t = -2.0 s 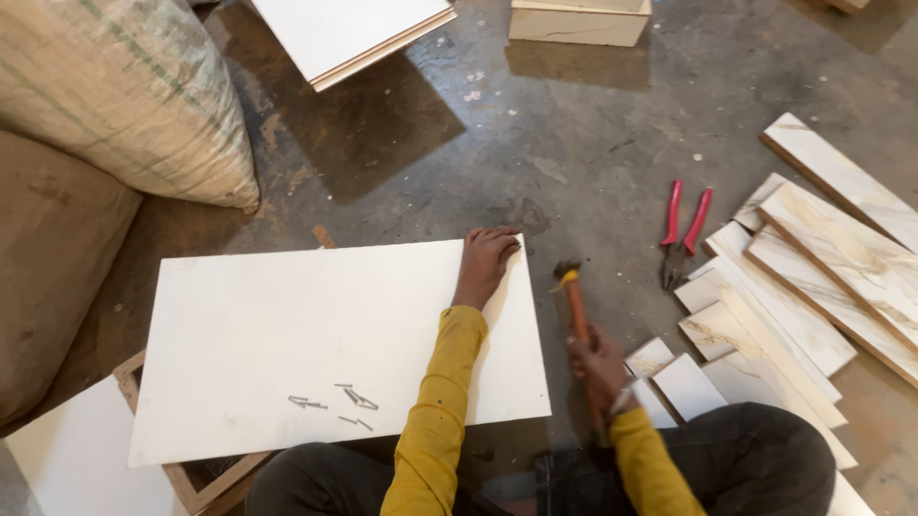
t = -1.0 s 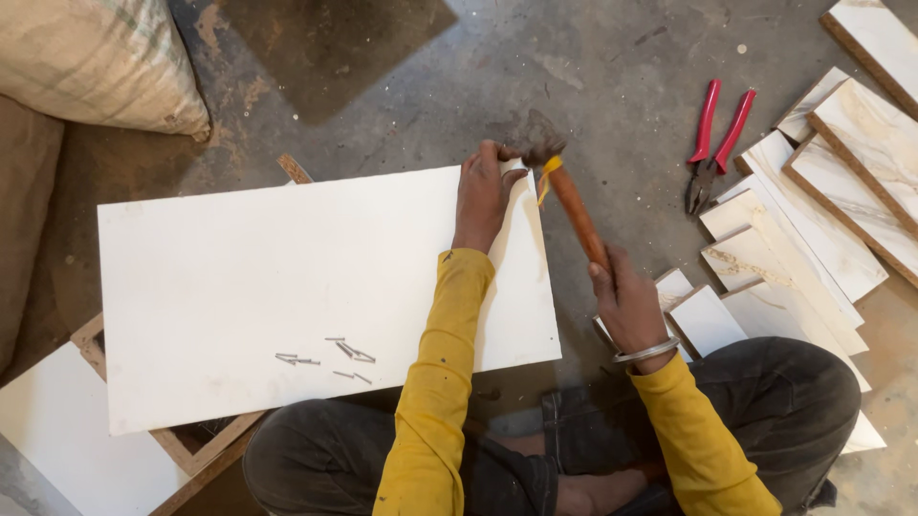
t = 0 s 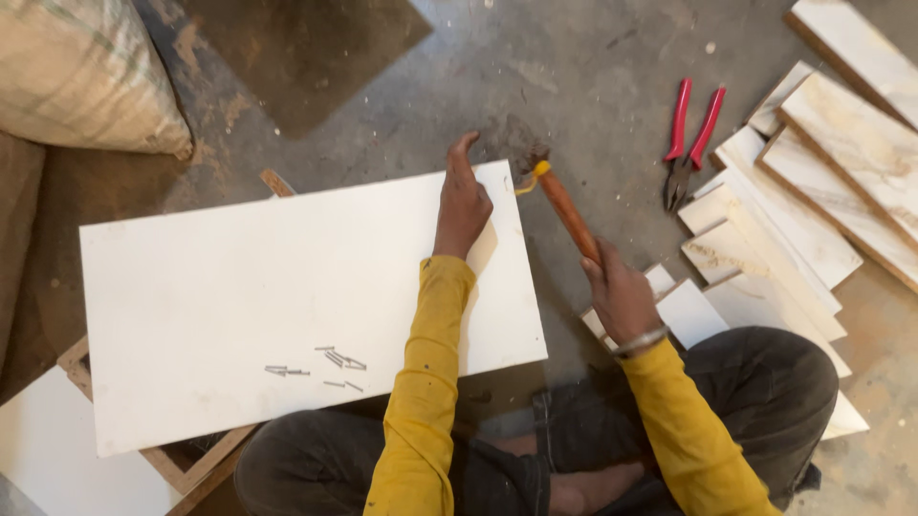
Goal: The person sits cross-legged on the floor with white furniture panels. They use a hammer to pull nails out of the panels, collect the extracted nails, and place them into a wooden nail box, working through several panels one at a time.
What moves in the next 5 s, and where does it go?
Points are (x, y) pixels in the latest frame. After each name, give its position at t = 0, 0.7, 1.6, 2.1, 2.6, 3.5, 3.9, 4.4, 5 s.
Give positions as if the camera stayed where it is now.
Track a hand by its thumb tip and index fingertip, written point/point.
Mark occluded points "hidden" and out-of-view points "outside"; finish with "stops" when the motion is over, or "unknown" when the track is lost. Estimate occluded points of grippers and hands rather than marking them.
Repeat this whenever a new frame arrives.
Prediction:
wooden-handled hammer: (571, 222) (664, 181) (585, 230) (599, 255) (599, 255) (599, 255) (589, 241) (586, 288) (575, 308)
large white panel: (313, 304) (314, 302) (306, 290) (320, 265) (321, 262) (299, 277) stops
left hand: (472, 184)/(473, 134) (473, 183)/(477, 134) (509, 157)/(490, 152) (334, 301)/(336, 285) (359, 307)/(359, 308) (506, 254)/(502, 250) (504, 246)/(500, 238) (502, 245)/(502, 236) (497, 244)/(500, 232)
right hand: (583, 259)/(596, 237) (635, 247)/(633, 245) (576, 271)/(596, 260) (526, 291)/(540, 254) (519, 303)/(529, 265) (551, 331)/(560, 310) (585, 289)/(608, 257) (579, 342)/(574, 344) (573, 357)/(563, 353)

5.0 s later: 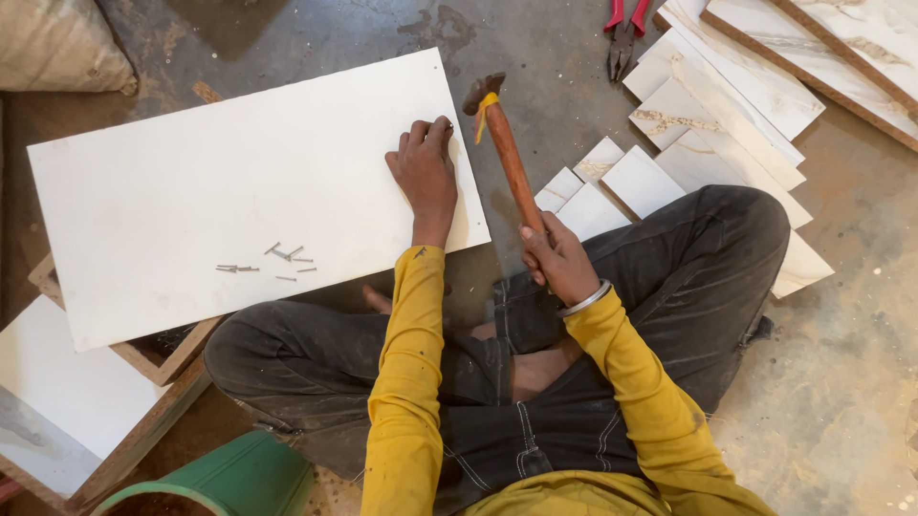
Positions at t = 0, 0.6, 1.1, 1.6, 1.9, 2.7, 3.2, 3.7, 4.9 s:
wooden-handled hammer: (514, 169) (499, 176) (496, 178) (500, 166) (506, 162) (537, 144) (492, 169) (483, 161) (524, 156)
left hand: (444, 135)/(446, 123) (447, 133)/(444, 119) (447, 132)/(445, 120) (452, 129)/(450, 122) (424, 125)/(417, 114) (416, 126)/(415, 124) (416, 128)/(414, 124) (415, 123)/(414, 122) (421, 210)/(420, 197)
right hand: (525, 229)/(519, 231) (529, 232)/(520, 239) (533, 231)/(521, 239) (539, 230)/(522, 236) (533, 233)/(535, 238) (559, 215)/(559, 230) (525, 226)/(532, 231) (525, 218)/(534, 224) (563, 185)/(570, 154)

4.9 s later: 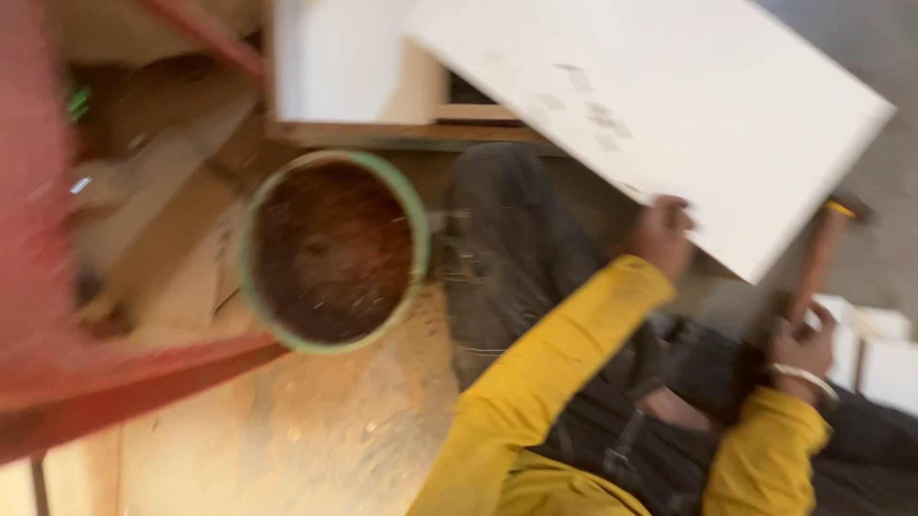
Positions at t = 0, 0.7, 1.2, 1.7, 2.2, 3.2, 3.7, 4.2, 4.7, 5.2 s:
wooden-handled hammer: (818, 265) (796, 271) stops
large white panel: (653, 79) (653, 79) (653, 79) (653, 79) (653, 79) (639, 66) (634, 69) (624, 70) (593, 78) (644, 81)
left hand: (680, 212)/(690, 203) (723, 233)/(722, 231) (441, 262)/(440, 239) (524, 263)/(525, 248) (549, 251)/(540, 245) (648, 96)/(616, 24) (675, 54)/outside (662, 52)/(643, 6) (594, 197)/(570, 196) (592, 155)/(575, 141)
right hand: (780, 311)/(816, 298) (773, 315)/(805, 311) (640, 290)/(646, 276) (568, 238)/(560, 231) (572, 225)/(581, 217) (720, 241)/(736, 232) (718, 240)/(746, 230) (744, 202)/(785, 187) (782, 115)/(815, 88) (859, 109)/(857, 115)

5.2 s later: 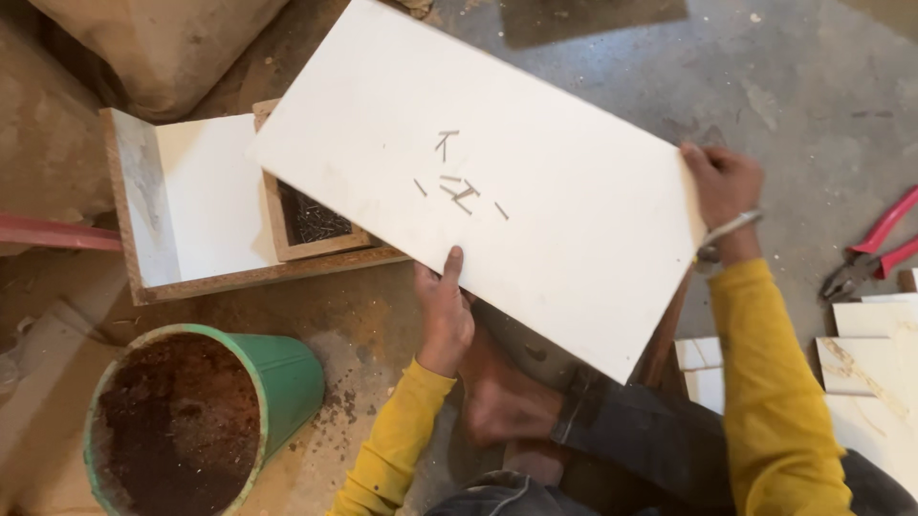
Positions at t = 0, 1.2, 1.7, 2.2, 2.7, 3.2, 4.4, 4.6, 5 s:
large white panel: (485, 175) (714, 210) (720, 122) (595, 87) (598, 174) (576, 188) (513, 190) (510, 190) (502, 187)
left hand: (458, 249)/(446, 235) (607, 96)/(602, 132) unknown
right hand: (691, 154)/(695, 157) (664, 445)/(673, 423) (567, 319)/(557, 297) (462, 210)/(457, 212) (660, 270)/(639, 259) (747, 296)/(753, 279) (666, 316)/(671, 296) (659, 324)/(664, 304) (683, 334)/(704, 321)

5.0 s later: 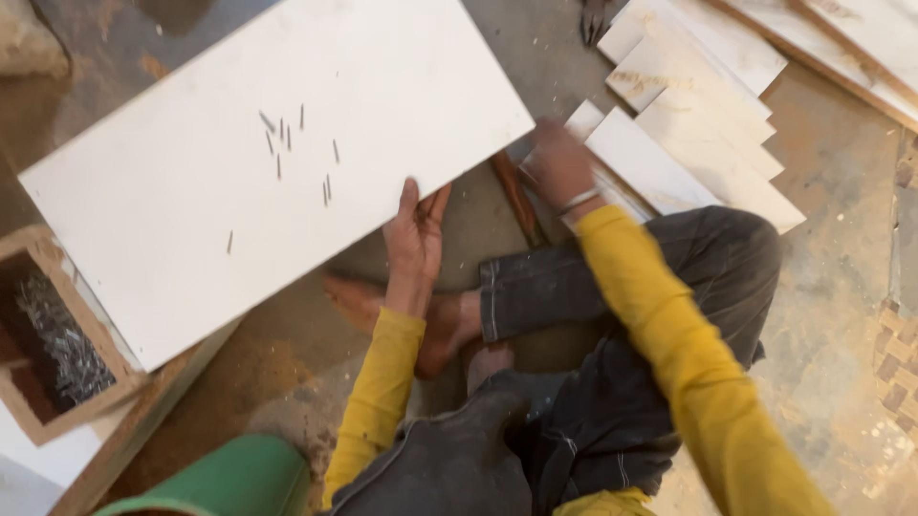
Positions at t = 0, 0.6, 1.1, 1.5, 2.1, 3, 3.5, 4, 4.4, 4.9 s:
wooden-handled hammer: (509, 186) (462, 239) (448, 287) stops
large white panel: (280, 155) (285, 152) (285, 156) (288, 162) (305, 164) (312, 136) (287, 129) stops
small white board piece: (648, 165) (648, 165) (648, 165) (626, 164) (506, 19) hidden hidden hidden hidden hidden
left hand: (411, 186)/(413, 170) (412, 187)/(413, 173) (414, 194)/(415, 181) (422, 198)/(422, 184) (430, 217)/(434, 203) (437, 198)/(439, 186) (416, 190)/(419, 179) stops
right hand: (524, 150)/(530, 127) (493, 244)/(465, 227) (616, 184)/(639, 156) (625, 206)/(660, 149) (494, 64)/(525, 9) (524, 158)/(543, 134) (516, 178)/(524, 147) (515, 177)/(522, 136) (511, 172)/(520, 140) (522, 169)/(527, 149)

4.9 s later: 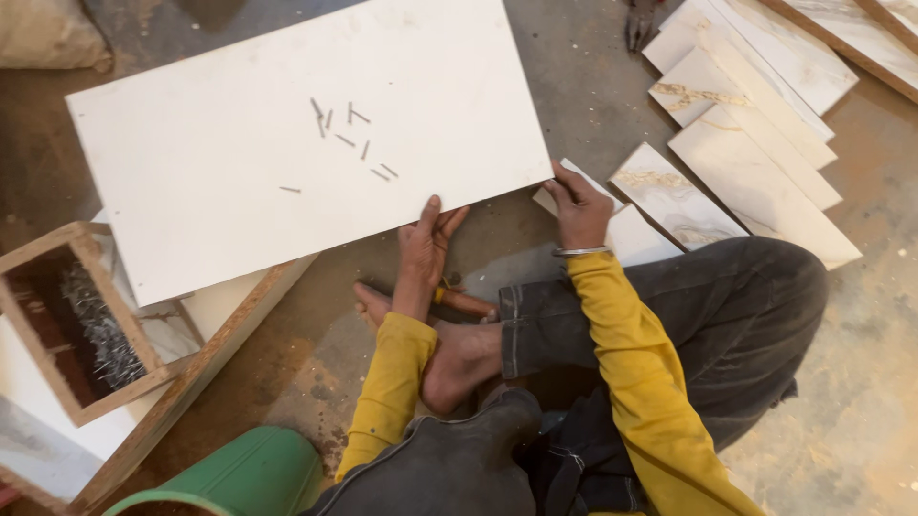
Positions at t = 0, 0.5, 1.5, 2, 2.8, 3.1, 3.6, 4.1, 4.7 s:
wooden-handled hammer: (470, 304) (470, 304) (479, 284) (496, 262) (650, 70) (635, 77) (631, 199) (610, 230) (591, 230)
metal nail: hidden hidden (390, 145) (407, 115) (535, 148) (537, 158) stops
left hand: (436, 200)/(439, 191) (441, 202)/(462, 214) (394, 145)/(391, 142) (401, 124)/(404, 104) (531, 155)/(530, 145) (537, 160)/(536, 153) stops
right hand: (549, 182)/(556, 162) (558, 176)/(558, 164) (449, 295)/(452, 280) (435, 289)/(432, 265) (625, 85)/(629, 81) (615, 113)/(629, 110) (620, 266)/(617, 254) (597, 296)/(599, 283) (584, 290)/(594, 272)

